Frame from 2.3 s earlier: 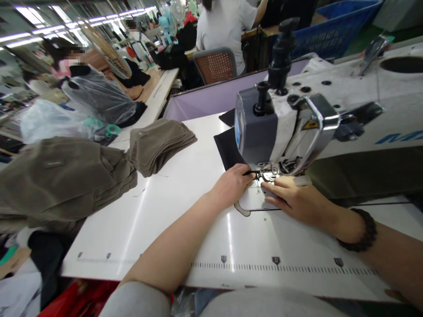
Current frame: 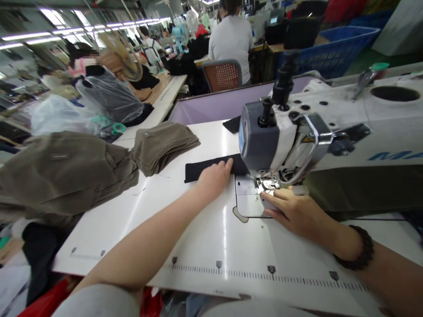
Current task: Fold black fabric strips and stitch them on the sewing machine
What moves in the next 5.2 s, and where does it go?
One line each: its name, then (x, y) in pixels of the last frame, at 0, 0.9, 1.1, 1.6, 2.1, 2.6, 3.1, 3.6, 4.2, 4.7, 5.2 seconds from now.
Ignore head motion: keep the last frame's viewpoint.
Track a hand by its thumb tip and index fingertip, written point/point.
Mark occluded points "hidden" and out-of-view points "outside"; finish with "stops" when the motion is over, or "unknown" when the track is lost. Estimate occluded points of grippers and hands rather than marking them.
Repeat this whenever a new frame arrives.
black folded fabric strip: (217, 165) (242, 180) (241, 176) (240, 173) (240, 180) (239, 172) (236, 161) (235, 159) (224, 199) (226, 197) (223, 181)
left hand: (220, 172)/(230, 164) (255, 207)/(255, 194) (254, 202)/(255, 189) (255, 199)/(256, 189) (257, 215)/(258, 211) (254, 207)/(258, 201) (253, 190)/(254, 189) (254, 187)/(253, 187) (261, 230)/(263, 220) (260, 222)/(263, 215) (256, 200)/(258, 197)
right hand: (267, 209)/(262, 197) (269, 215)/(263, 207) (269, 210)/(263, 200) (268, 209)/(262, 197) (268, 221)/(264, 212) (267, 213)/(261, 202) (266, 209)/(261, 195) (266, 209)/(261, 195) (271, 228)/(269, 223) (269, 224)/(267, 218) unknown

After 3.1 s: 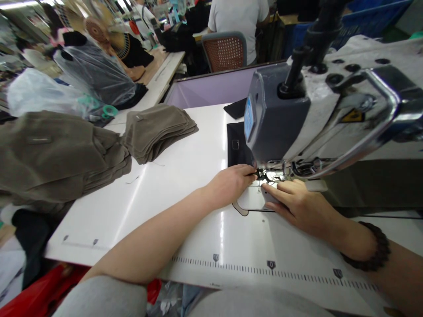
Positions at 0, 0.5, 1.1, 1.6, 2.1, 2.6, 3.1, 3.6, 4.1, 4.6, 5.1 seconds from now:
black folded fabric strip: (238, 150) (238, 146) (224, 191) (226, 189) (222, 172) (222, 164) (216, 151) stops
black fabric strip with olive reverse side: (370, 182) (370, 182) (370, 182) (370, 182) (372, 178) (373, 174) (384, 172) (371, 164) (369, 161) (374, 163) (371, 178)
left hand: (255, 182)/(257, 180) (257, 179)/(255, 179) (263, 225)/(265, 214) (263, 216)/(265, 208) (258, 192)/(260, 189) (256, 180)/(256, 183) (245, 171)/(249, 169) (264, 233)/(277, 220) (280, 253)/(297, 240) (334, 220)/(362, 202) (328, 206)/(329, 200)
right hand: (269, 203)/(263, 187) (269, 202)/(263, 188) (274, 224)/(272, 217) (273, 218)/(269, 212) unknown

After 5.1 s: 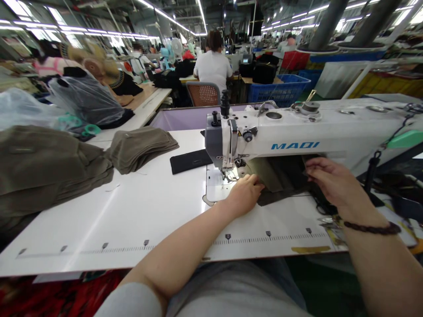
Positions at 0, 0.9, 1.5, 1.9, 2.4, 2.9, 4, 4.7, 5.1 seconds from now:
black fabric strip with olive reverse side: (286, 174) (210, 215) (209, 206) (207, 206) (206, 207) (207, 207) (208, 212) (205, 212) (208, 210)
left hand: (261, 191)/(263, 188) (180, 221)/(188, 222) (177, 226)/(184, 218) (181, 220)/(181, 198) (180, 218)/(178, 198) (181, 216)/(188, 210) (181, 214)/(188, 209) (197, 216)/(202, 210) (217, 234)/(208, 203)
right hand: (316, 172)/(304, 171) (249, 247)/(241, 223) (242, 216)/(244, 220) (242, 217)/(245, 206) (242, 220)/(241, 220) (241, 217)/(240, 216) (240, 221)/(244, 216) (232, 218)/(218, 217) (217, 228)/(210, 210)

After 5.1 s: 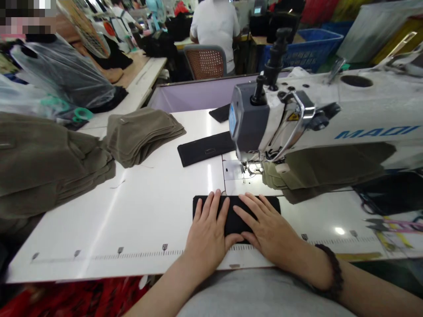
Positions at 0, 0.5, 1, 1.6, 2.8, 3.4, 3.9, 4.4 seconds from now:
black fabric strip with olive reverse side: (236, 215) (236, 214) (234, 176) (231, 165) (229, 163) (225, 153) (221, 146) (221, 146)
left hand: (243, 235)/(229, 200) (218, 233)/(230, 217) (242, 183)/(239, 163) (247, 186)/(241, 168) (245, 188)/(244, 187) (243, 177)/(242, 175) (240, 172)/(239, 172) (241, 173)/(240, 172)
right hand: (243, 229)/(233, 209) (241, 228)/(235, 207) (255, 200)/(247, 194) (253, 192)/(247, 182) (255, 197)/(248, 191) (252, 189)/(248, 179) stops

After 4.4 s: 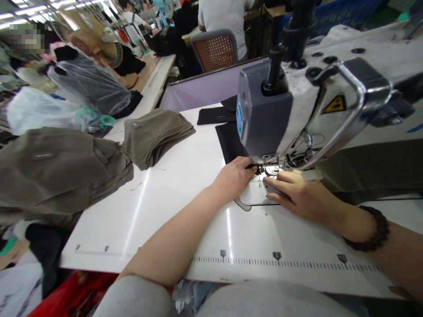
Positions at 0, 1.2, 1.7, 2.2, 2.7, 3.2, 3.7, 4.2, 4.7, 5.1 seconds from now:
black fabric strip with olive reverse side: (232, 144) (228, 185) (226, 178) (225, 172) (222, 160) (221, 159) (221, 216) (256, 314) outside (237, 313)
left hand: (256, 174)/(255, 173) (263, 212)/(266, 202) (259, 203)/(263, 194) (256, 194)/(260, 186) (254, 176)/(255, 175) (254, 173)/(256, 168) (243, 250)/(251, 244) (210, 265)/(218, 222) (249, 266)/(240, 268) (228, 222)/(221, 232)
right hand: (269, 194)/(264, 181) (276, 217)/(270, 209) (272, 209)/(266, 197) (271, 199)/(266, 188) (271, 196)/(267, 185) (271, 196)/(265, 184) (279, 200)/(273, 197) (269, 277)/(265, 275) (242, 291)/(264, 305) (237, 269)/(270, 279)

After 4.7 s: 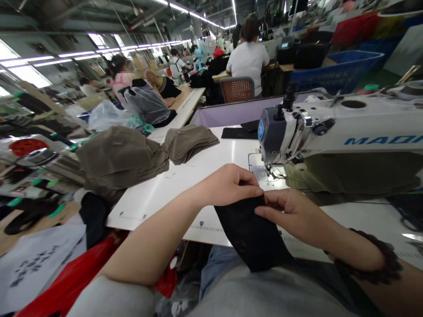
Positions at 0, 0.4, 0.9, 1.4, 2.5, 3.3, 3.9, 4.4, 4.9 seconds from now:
black fabric strip with olive reverse side: (252, 231) (253, 223) (258, 219) (261, 218) (255, 218) (251, 218) (259, 219) (257, 214) (258, 215)
left hand: (262, 192)/(257, 199) (252, 176)/(246, 186) (248, 182)/(244, 188) (248, 184)/(245, 192) (249, 178)/(245, 184) (242, 178)/(241, 182) (248, 181)/(248, 184) (237, 177)/(233, 184) (239, 182)/(234, 186)
right hand: (257, 210)/(268, 220) (255, 203)/(272, 213) (257, 189)/(259, 196) (258, 177)/(259, 185) (250, 191)/(254, 196) (250, 193)/(262, 202) (254, 177)/(258, 181) (261, 171)/(264, 177) (268, 167)/(265, 174)

